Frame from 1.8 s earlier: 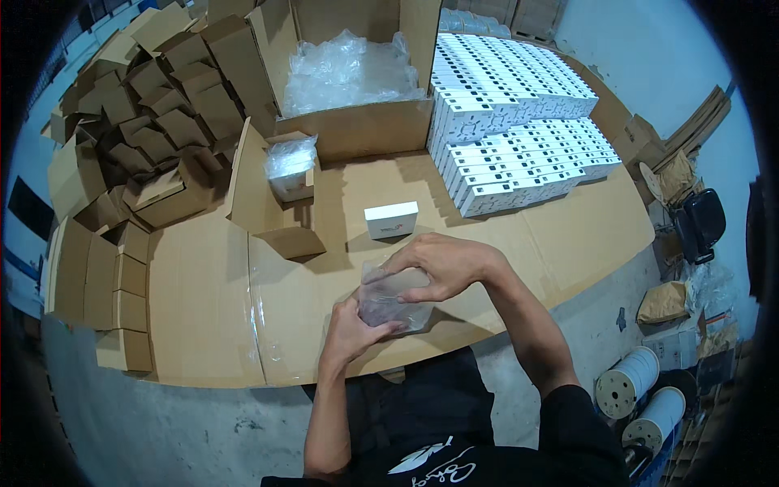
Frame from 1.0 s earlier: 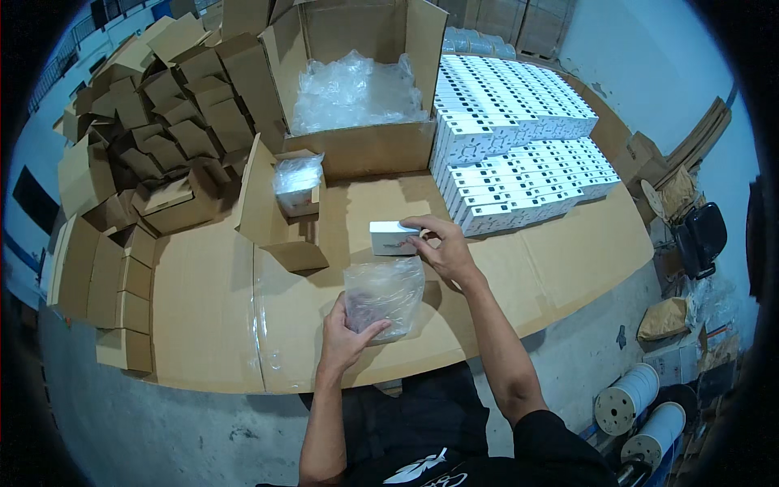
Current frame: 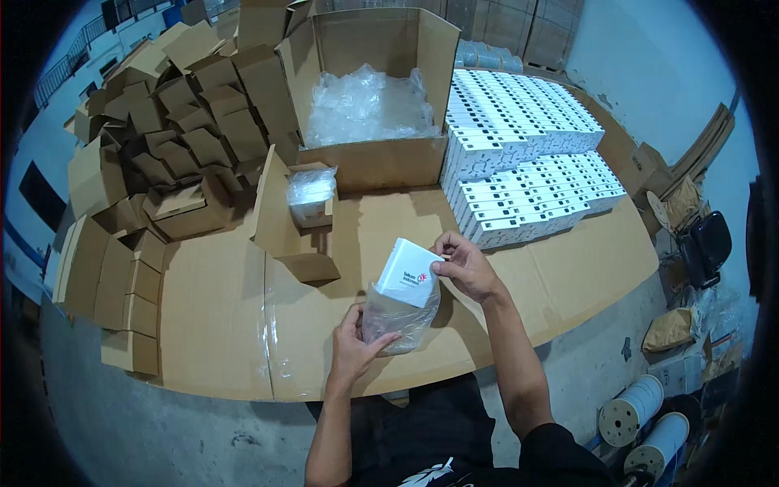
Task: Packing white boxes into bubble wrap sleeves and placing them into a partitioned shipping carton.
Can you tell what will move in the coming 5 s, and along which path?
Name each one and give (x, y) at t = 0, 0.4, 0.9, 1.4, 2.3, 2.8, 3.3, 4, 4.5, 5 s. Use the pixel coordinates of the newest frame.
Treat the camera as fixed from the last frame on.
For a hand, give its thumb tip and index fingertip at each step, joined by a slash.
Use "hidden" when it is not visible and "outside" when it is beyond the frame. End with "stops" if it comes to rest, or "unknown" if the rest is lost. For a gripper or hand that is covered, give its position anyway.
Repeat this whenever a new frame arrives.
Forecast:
small white box: (408, 275) (402, 289) (393, 284) (398, 300) (401, 309) (405, 314) (401, 313) (400, 310) (408, 300) (303, 204)
bubble wrap sleeve: (399, 318) (402, 319) (401, 312) (400, 298) (401, 311) (402, 313) (399, 311) (400, 313) (408, 301) (303, 203)
left hand: (399, 334)/(378, 310) (388, 317)/(376, 299) (372, 292)/(377, 294) (367, 287)/(373, 272) (393, 310)/(390, 303) (382, 301)/(371, 310) (379, 298)/(367, 302) (395, 316)/(392, 301) (400, 320)/(384, 291) (385, 318)/(373, 294)
right hand: (432, 266)/(438, 254) (420, 276)/(423, 264) (421, 291)/(414, 282) (429, 284)/(414, 275) (419, 311)/(412, 301) (420, 304)/(426, 306) (420, 321)/(414, 305) (417, 314)/(419, 297) (430, 302)/(425, 287) (335, 208)/(329, 191)

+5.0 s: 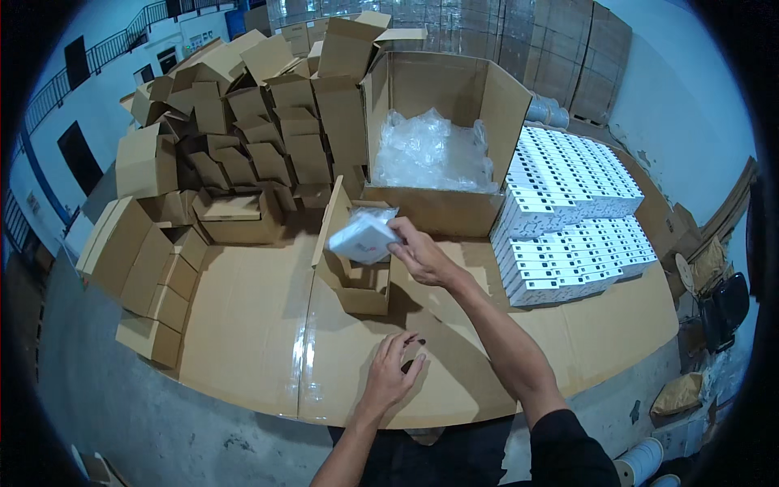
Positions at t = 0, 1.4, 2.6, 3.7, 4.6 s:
small white box: (363, 240) (365, 240) (379, 250) stops
bubble wrap sleeve: (363, 239) (364, 238) (380, 248) stops
small white box: hidden hidden (536, 230) (453, 288) (454, 298)
left hand: (422, 359)/(414, 335) (410, 361)/(408, 344) (413, 363)/(413, 347) (431, 304)/(424, 276) (436, 311)/(418, 280)
right hand: (392, 248)/(389, 231) (369, 253)/(367, 239) (538, 240)/(540, 220) (466, 299)/(473, 293) (471, 325)/(482, 298)

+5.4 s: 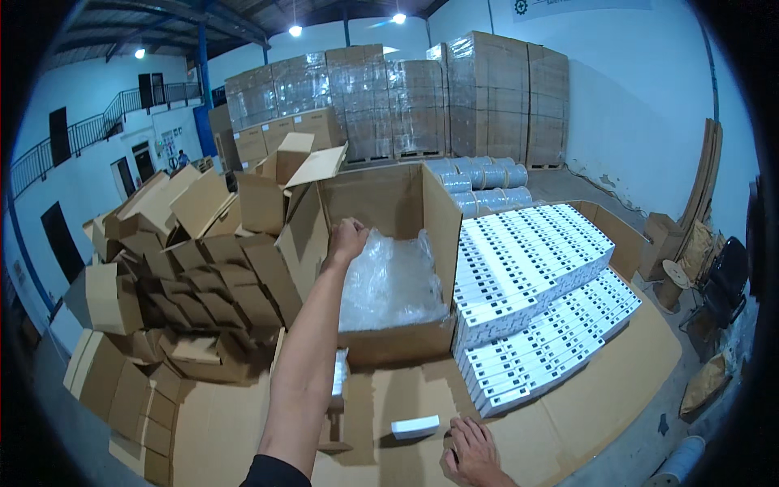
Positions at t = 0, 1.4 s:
left hand: (365, 232)/(360, 228) (346, 256)/(342, 255)

